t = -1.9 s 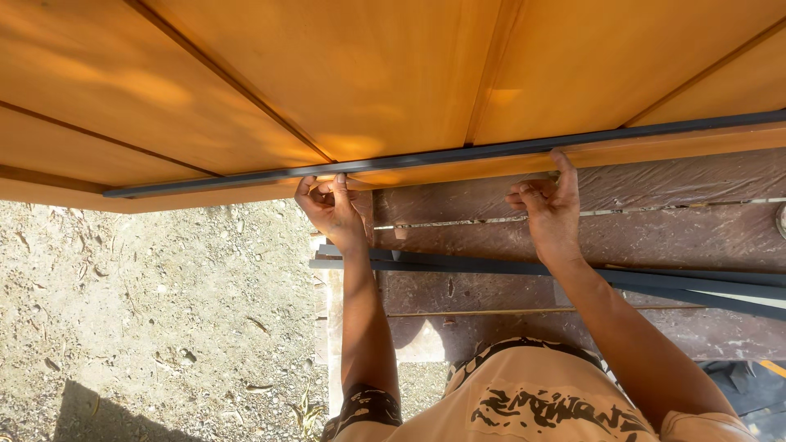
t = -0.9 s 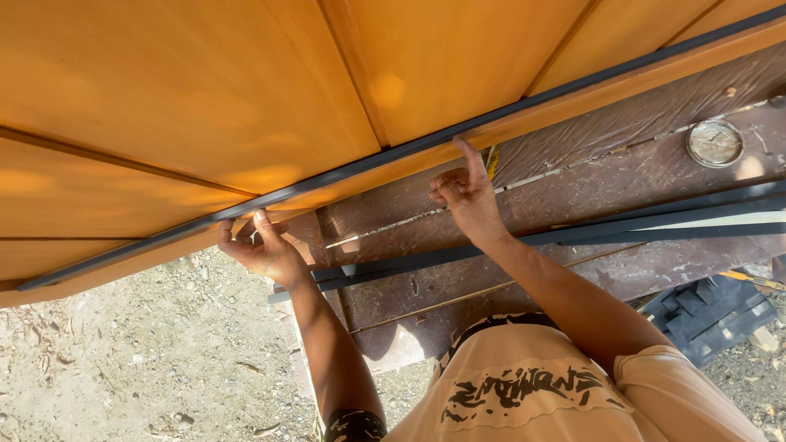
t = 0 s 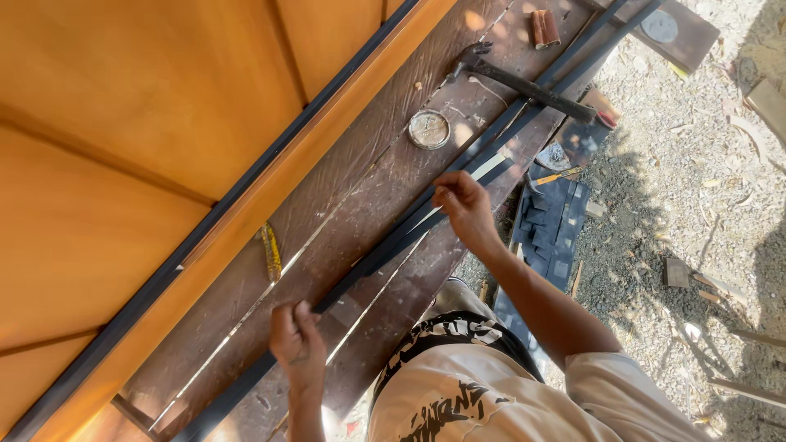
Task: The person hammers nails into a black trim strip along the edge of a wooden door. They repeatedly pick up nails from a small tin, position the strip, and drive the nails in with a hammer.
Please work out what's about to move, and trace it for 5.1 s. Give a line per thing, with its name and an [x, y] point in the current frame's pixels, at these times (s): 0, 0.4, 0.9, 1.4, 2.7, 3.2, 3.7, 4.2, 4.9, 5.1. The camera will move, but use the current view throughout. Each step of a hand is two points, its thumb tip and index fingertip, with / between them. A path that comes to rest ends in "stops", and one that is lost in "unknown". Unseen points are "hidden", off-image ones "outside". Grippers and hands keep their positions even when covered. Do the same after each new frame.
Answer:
claw hammer: [524, 87] [524, 87] [525, 83] [498, 83] [399, 350] [284, 435] outside outside outside outside
long black trim strip: [221, 209] [221, 209] [221, 209] [221, 209] [169, 261] [164, 277] [147, 266] [144, 274] [81, 344] [72, 361]
left hand: [304, 302]/[306, 306] [430, 140]/[427, 136] [428, 130]/[419, 125] [442, 134]/[441, 128] outside outside outside [30, 428]/[20, 406] outside outside
right hand: [439, 188]/[436, 184] [508, 88]/[510, 83] [510, 74]/[513, 67] [487, 81]/[497, 70] [388, 373]/[385, 371] outside outside outside outside outside

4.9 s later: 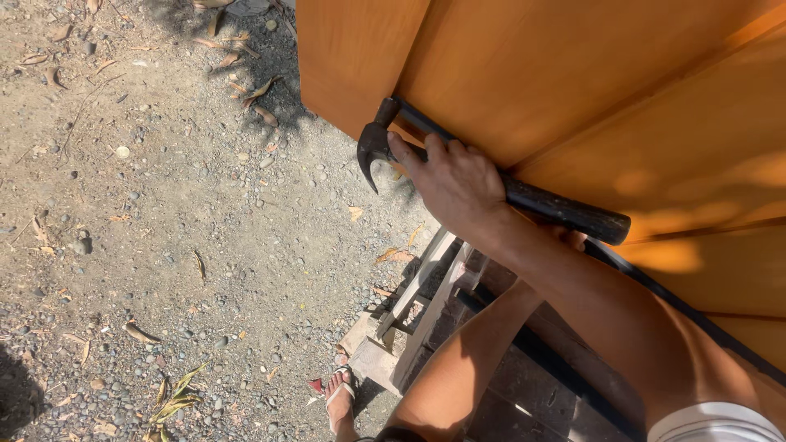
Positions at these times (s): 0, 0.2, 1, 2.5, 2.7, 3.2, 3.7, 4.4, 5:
claw hammer: [485, 182] [488, 185] [512, 329] outside outside outside outside [579, 434] [598, 381]
long black trim strip: [626, 266] [625, 268] [638, 288] [706, 321] stops
small nail: hidden hidden hidden hidden hidden hidden hidden [742, 354] [717, 333]
left hand: [578, 230]/[577, 237] [583, 229]/[577, 241] [573, 234]/[569, 252] [511, 348]/[521, 355] [416, 361]/[431, 367] [471, 378]/[478, 384] [640, 346]/[646, 351] [751, 348]/[739, 355] [725, 335]/[719, 338]
right hand: [433, 180]/[394, 143] [425, 181]/[399, 147] [468, 335]/[463, 285] outside outside outside outside [607, 430]/[605, 440] [627, 378]/[627, 401]

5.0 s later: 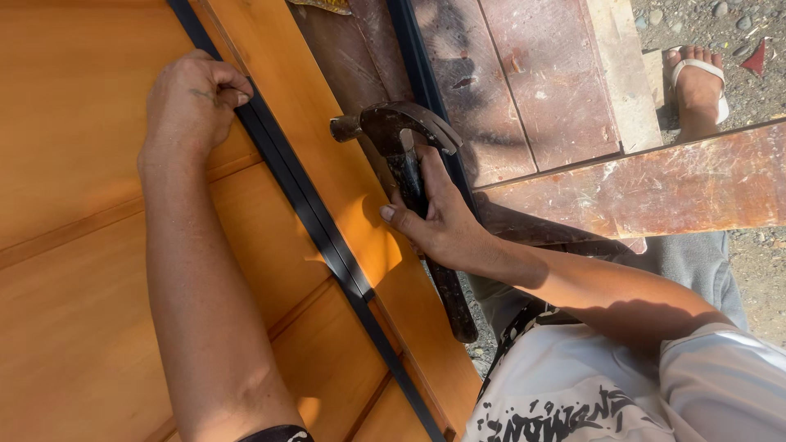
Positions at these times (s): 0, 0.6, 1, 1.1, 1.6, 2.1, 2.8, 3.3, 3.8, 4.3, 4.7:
claw hammer: [420, 211] [410, 205] [405, 193] [395, 187] [333, 142] [308, 136] [304, 134] [366, 138] [336, 111] [317, 117] [313, 103]
small nail: [249, 98] [235, 70] [229, 67] [227, 66] [231, 70] [233, 71] [229, 69] hidden hidden hidden hidden
left hand: [241, 93]/[248, 91] [223, 61]/[233, 62] [215, 57]/[227, 61] [215, 57]/[226, 60] [221, 62]/[224, 58] [217, 71]/[223, 66] [215, 73]/[221, 66] [270, 122]/[238, 125] [275, 122]/[257, 137] [275, 116]/[256, 132] [274, 115]/[256, 131]
right hand: [386, 203]/[394, 135] [379, 198]/[396, 118] [375, 182]/[392, 112] [370, 175]/[385, 112] [306, 98]/[313, 72] [282, 95]/[292, 89] [274, 92]/[285, 79] [342, 82]/[343, 63] [307, 66]/[314, 53] [291, 79]/[300, 75] [285, 76]/[292, 65]

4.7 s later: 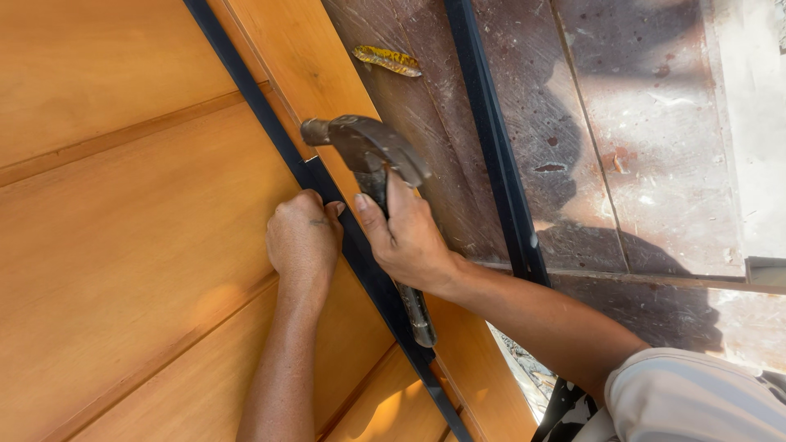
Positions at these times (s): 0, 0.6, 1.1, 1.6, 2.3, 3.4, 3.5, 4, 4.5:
claw hammer: [384, 221] [370, 230] [388, 226] [367, 233] [371, 231] [382, 219] [391, 221] [368, 219] [468, 255]
right hand: [357, 199]/[362, 179] [356, 198]/[363, 185] [357, 192]/[359, 175] [351, 205]/[358, 186] [352, 196]/[356, 179] [358, 191]/[361, 172] [360, 198]/[364, 179] [341, 195]/[345, 172] [428, 226]/[431, 181]

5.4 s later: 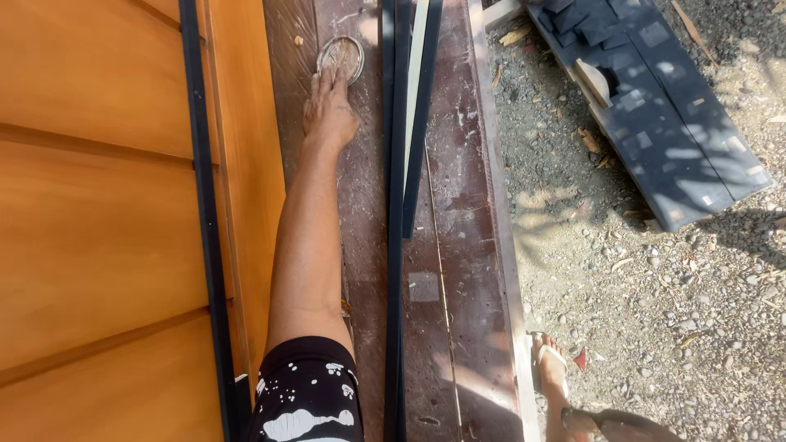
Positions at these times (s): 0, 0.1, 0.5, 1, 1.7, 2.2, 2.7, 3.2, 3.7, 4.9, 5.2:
claw hammer: [624, 437] [644, 433] outside outside outside outside outside outside outside outside outside
small round nail tin: [340, 60] [342, 66] [365, 211] [374, 277] [374, 277] [374, 277] [374, 277] hidden hidden hidden hidden
left hand: [352, 116]/[340, 68] [355, 124]/[343, 81] [370, 266]/[367, 232] [352, 291]/[354, 282] [368, 293]/[361, 277] [376, 400]/[385, 399] outside outside outside outside outside

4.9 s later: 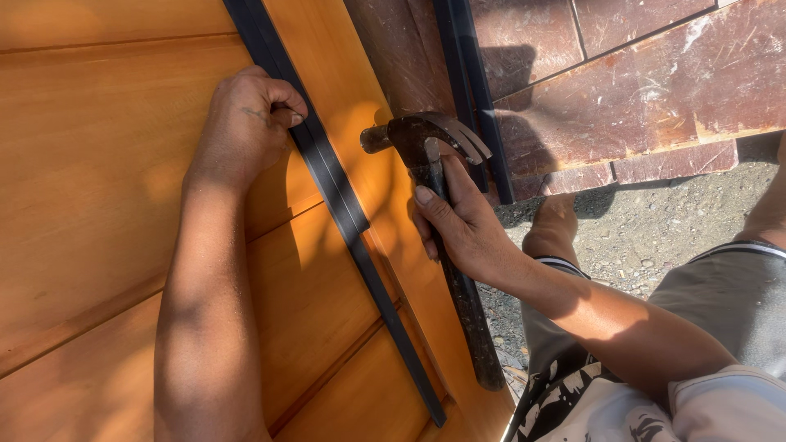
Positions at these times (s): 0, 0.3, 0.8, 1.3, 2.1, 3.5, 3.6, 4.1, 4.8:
claw hammer: [443, 236] [424, 223] [390, 201] [428, 208] [395, 184] [484, 166] [452, 148] [407, 182] [410, 185]
small nail: [302, 120] [301, 117] [298, 123] [303, 111] [312, 91] stops
left hand: [291, 112]/[302, 114] [291, 113]/[301, 113] [289, 116]/[300, 115] [297, 126]/[280, 111] [329, 163]/[310, 169] [332, 162]/[313, 166] [332, 166]/[315, 171] [328, 162]/[313, 169] [328, 159]/[314, 166]
right hand: [426, 192]/[418, 154] [404, 178]/[402, 148] [367, 153]/[361, 137] [417, 159]/[408, 125] [378, 145]/[370, 147] [468, 165]/[447, 154] [452, 174]/[436, 175] [388, 185]/[391, 186] [379, 193]/[385, 180]

